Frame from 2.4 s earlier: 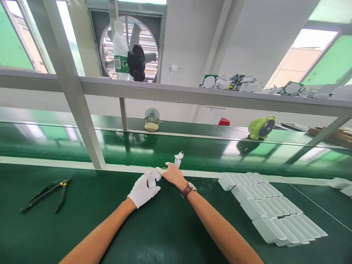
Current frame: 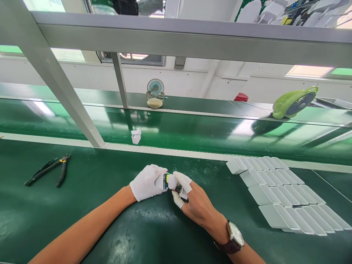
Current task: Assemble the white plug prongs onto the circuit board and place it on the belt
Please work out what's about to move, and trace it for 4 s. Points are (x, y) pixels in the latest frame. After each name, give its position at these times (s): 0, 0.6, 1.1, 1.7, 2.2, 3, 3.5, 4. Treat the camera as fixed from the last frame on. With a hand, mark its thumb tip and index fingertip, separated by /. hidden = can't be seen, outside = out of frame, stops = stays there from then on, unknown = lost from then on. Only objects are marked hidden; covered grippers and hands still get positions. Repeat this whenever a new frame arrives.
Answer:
white charger casing: (161, 182) (161, 182) (155, 176) (157, 179) (161, 182) (161, 185) stops

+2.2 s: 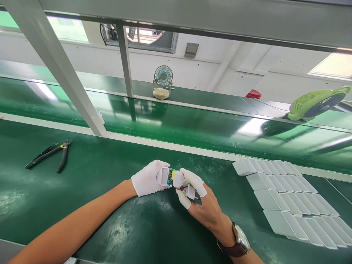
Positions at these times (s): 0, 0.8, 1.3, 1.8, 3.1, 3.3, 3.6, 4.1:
white charger casing: (163, 177) (163, 180) (164, 180) (165, 180) (161, 180) (160, 180) (172, 171) (168, 174)
circuit board with white plug prongs: (177, 179) (173, 180) (172, 180) (171, 180) (169, 176) (168, 175) (178, 157) (163, 171)
left hand: (169, 185)/(168, 166) (170, 184)/(171, 167) (169, 182)/(171, 168) (171, 182)/(174, 169) (171, 177)/(172, 170) (169, 177)/(170, 168) (163, 179)/(167, 158) (162, 181)/(167, 156)
right hand: (183, 187)/(180, 170) (179, 188)/(174, 170) (179, 188)/(174, 170) (176, 188)/(172, 170) (177, 182)/(170, 172) (172, 184)/(165, 175) (182, 176)/(179, 167) (177, 180)/(171, 169)

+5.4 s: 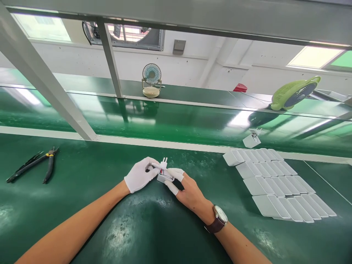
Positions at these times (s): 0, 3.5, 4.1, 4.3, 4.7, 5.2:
white charger casing: (164, 177) (129, 125) (129, 125) (129, 125) hidden hidden
circuit board with white plug prongs: (163, 168) (120, 119) (120, 119) hidden hidden hidden
white charger casing: (230, 158) (230, 158) (230, 158) (230, 158) (232, 159) (190, 156)
white charger with loose plug cap: (252, 140) (252, 140) (209, 131) (214, 134) (230, 140) (230, 140)
left hand: (158, 168)/(159, 165) (165, 139)/(159, 130) (175, 134)/(170, 128) unknown
right hand: (169, 180)/(165, 169) (165, 180)/(171, 175) (165, 181)/(170, 175) (165, 181)/(170, 177) (167, 179)/(169, 179) (158, 203)/(164, 195)

